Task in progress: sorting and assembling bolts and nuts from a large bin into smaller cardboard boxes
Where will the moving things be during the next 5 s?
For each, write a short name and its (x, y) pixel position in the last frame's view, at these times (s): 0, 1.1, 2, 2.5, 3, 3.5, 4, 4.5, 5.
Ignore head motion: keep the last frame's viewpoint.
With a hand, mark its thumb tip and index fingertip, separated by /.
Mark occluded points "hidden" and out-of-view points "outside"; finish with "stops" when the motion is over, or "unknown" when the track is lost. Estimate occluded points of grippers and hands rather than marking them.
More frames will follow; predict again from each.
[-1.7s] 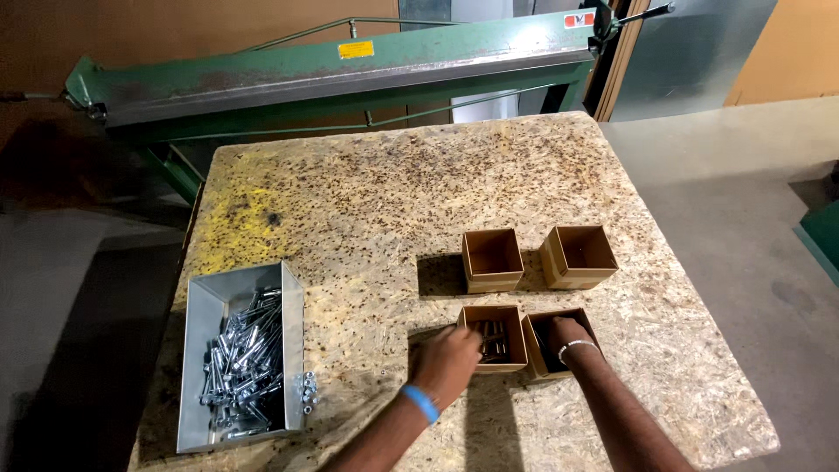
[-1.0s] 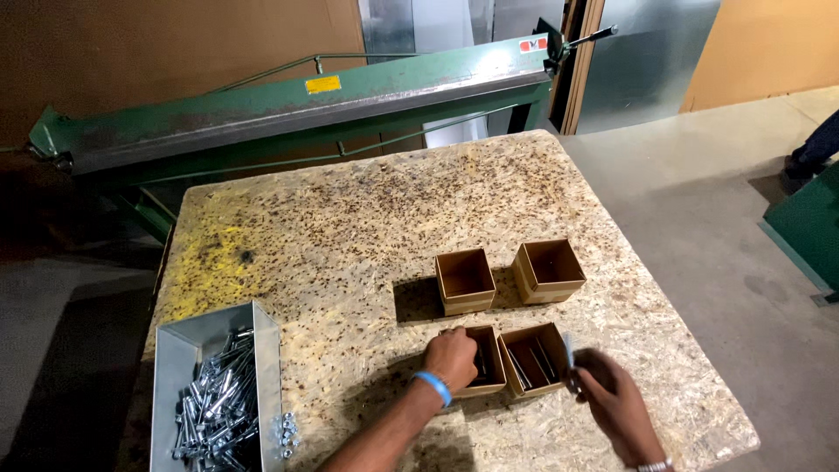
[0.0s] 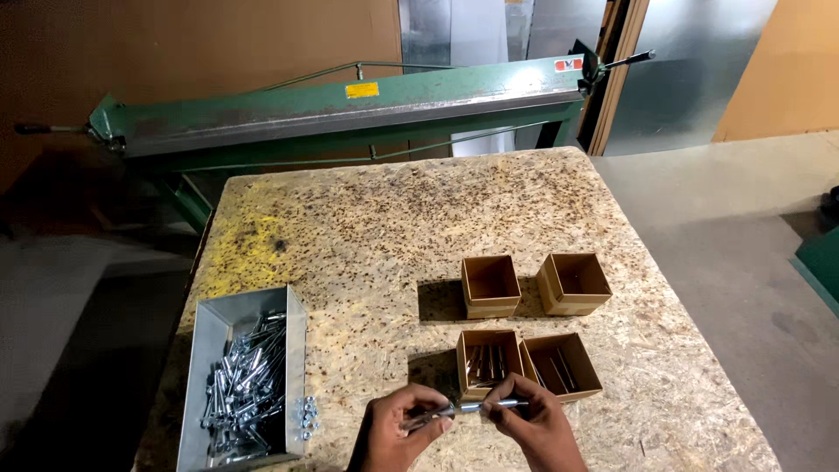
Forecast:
steel anchor bolt: (493, 405) hidden (453, 421) (452, 424) (443, 421) stops
hex nut: hidden hidden hidden hidden (404, 408) (415, 422) stops
left hand: (452, 421)/(449, 408) (413, 395)/(429, 386) (436, 432)/(441, 412) (330, 414)/(331, 414) (410, 417)/(409, 407) (419, 426)/(421, 410) (420, 428)/(420, 416) (413, 423)/(412, 409) (416, 420)/(406, 429)

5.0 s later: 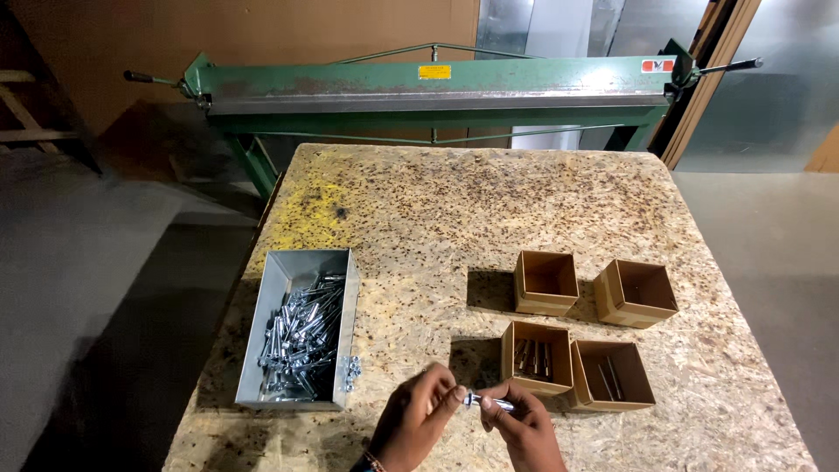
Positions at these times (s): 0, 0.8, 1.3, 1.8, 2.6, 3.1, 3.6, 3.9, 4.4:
steel anchor bolt: (489, 400) (326, 320) hidden hidden hidden hidden hidden hidden hidden
steel anchor bolt: hidden hidden hidden hidden (651, 398) (666, 421) (630, 404) (610, 399) (548, 406)
metal sleeve: hidden hidden hidden hidden hidden hidden hidden (539, 346) (505, 391)
left hand: (466, 394)/(455, 401) (313, 332)/(316, 333) (387, 371)/(384, 357) (492, 362)/(490, 363) (530, 360)/(530, 368) (532, 357)/(532, 366) (535, 358)/(534, 360) (540, 353)/(540, 349) (520, 401)/(518, 390)
right hand: (484, 402)/(483, 403) (500, 372)/(492, 368) (603, 375)/(600, 379) (597, 369)/(592, 370) (650, 412)/(645, 405) (665, 419)/(663, 426) (651, 414)/(630, 401) (606, 401)/(599, 393) (548, 405)/(552, 412)

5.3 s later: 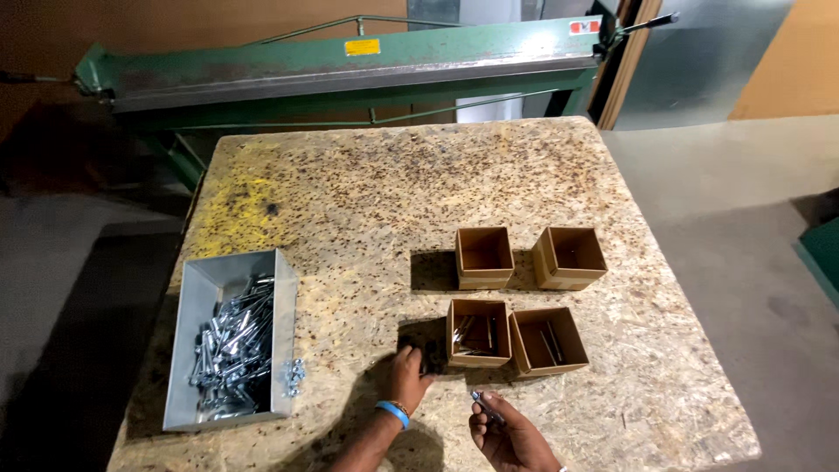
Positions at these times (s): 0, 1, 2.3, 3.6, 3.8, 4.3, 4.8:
steel anchor bolt: (486, 406) (461, 398) (437, 395) (442, 390) (440, 387) (434, 389) (393, 400)
steel washer: hidden (432, 373) (428, 386) (424, 388) hidden hidden hidden
hex nut: hidden hidden hidden (413, 389) (414, 389) (411, 389) (372, 404)
left hand: (435, 375)/(420, 368) (432, 375)/(433, 369) (335, 363)/(342, 363) (404, 401)/(416, 377) (407, 393)/(413, 380) (404, 384)/(403, 396) (366, 397)/(362, 415)
right hand: (486, 394)/(484, 399) (457, 387)/(458, 389) (437, 385)/(438, 392) (438, 385)/(439, 389) (434, 385)/(434, 388) (425, 390)/(428, 392) (386, 393)/(396, 405)

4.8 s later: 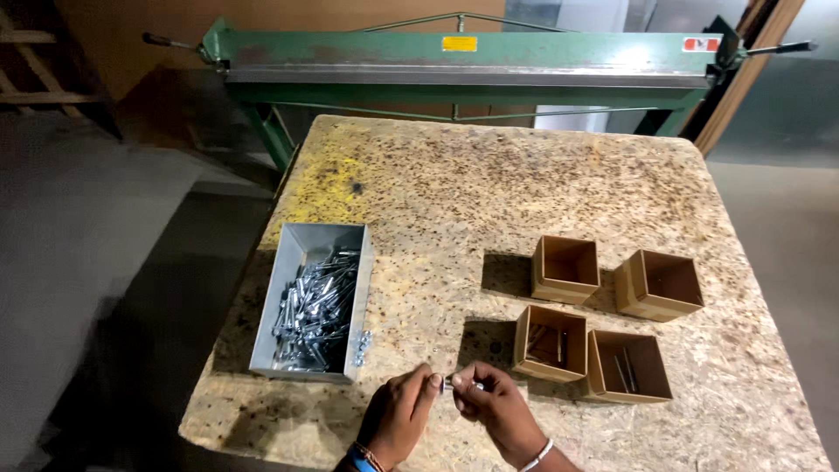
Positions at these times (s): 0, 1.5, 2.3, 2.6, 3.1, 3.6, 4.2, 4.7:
steel anchor bolt: hidden hidden (657, 389) (690, 416) (664, 388) (589, 387) (518, 402) (543, 419)
metal sleeve: hidden hidden hidden hidden hidden (528, 357) (523, 405) hidden
left hand: (438, 377)/(429, 393) (425, 355)/(425, 341) (546, 357)/(546, 360) (546, 353)/(540, 362) (555, 348)/(550, 347) (545, 367)/(541, 356) (532, 410)/(529, 382) (479, 362)/(483, 343)
right hand: (453, 378)/(461, 391) (620, 360)/(613, 363) (661, 396)/(660, 376) (684, 412)/(676, 408) (670, 399)/(651, 390) (581, 386)/(576, 380) (526, 393)/(510, 380) (539, 408)/(553, 417)

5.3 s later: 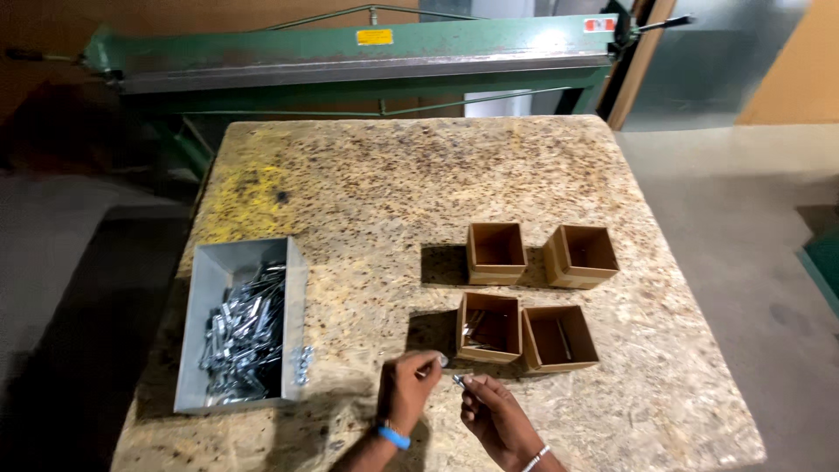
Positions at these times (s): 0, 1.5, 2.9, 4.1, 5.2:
steel anchor bolt: (467, 388) (437, 387) (433, 386) (309, 351) hidden
steel washer: (443, 359) (431, 383) (426, 382) hidden hidden
left hand: (438, 360)/(442, 354) (412, 380)/(406, 364) (387, 397)/(408, 389) (290, 361)/(295, 368) (433, 389)/(436, 389)
right hand: (467, 381)/(474, 390) (441, 384)/(444, 390) (434, 382)/(439, 388) (402, 377)/(390, 389) (539, 340)/(539, 341)

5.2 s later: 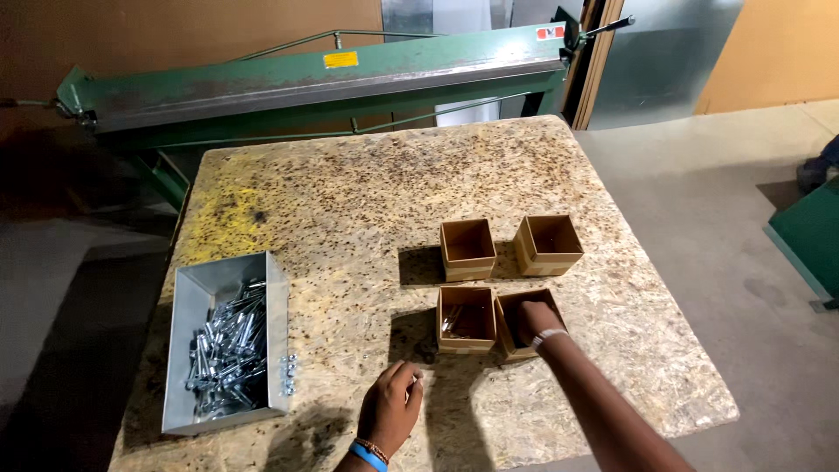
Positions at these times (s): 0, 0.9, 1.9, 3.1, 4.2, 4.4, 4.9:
steel anchor bolt: hidden hidden (478, 363) (455, 408) (469, 371) (471, 372) (462, 373)
left hand: (417, 382)/(419, 381) (465, 317)/(467, 322) (443, 348)/(443, 336) (423, 363)/(419, 353) (432, 351)/(424, 359) (429, 351)/(423, 360) (419, 364)/(419, 374)
right hand: (520, 329)/(520, 330) (514, 322)/(518, 327) (498, 358)/(482, 363) (457, 403)/(454, 411) (476, 371)/(475, 373) (478, 371)/(477, 372) (466, 373)/(462, 371)

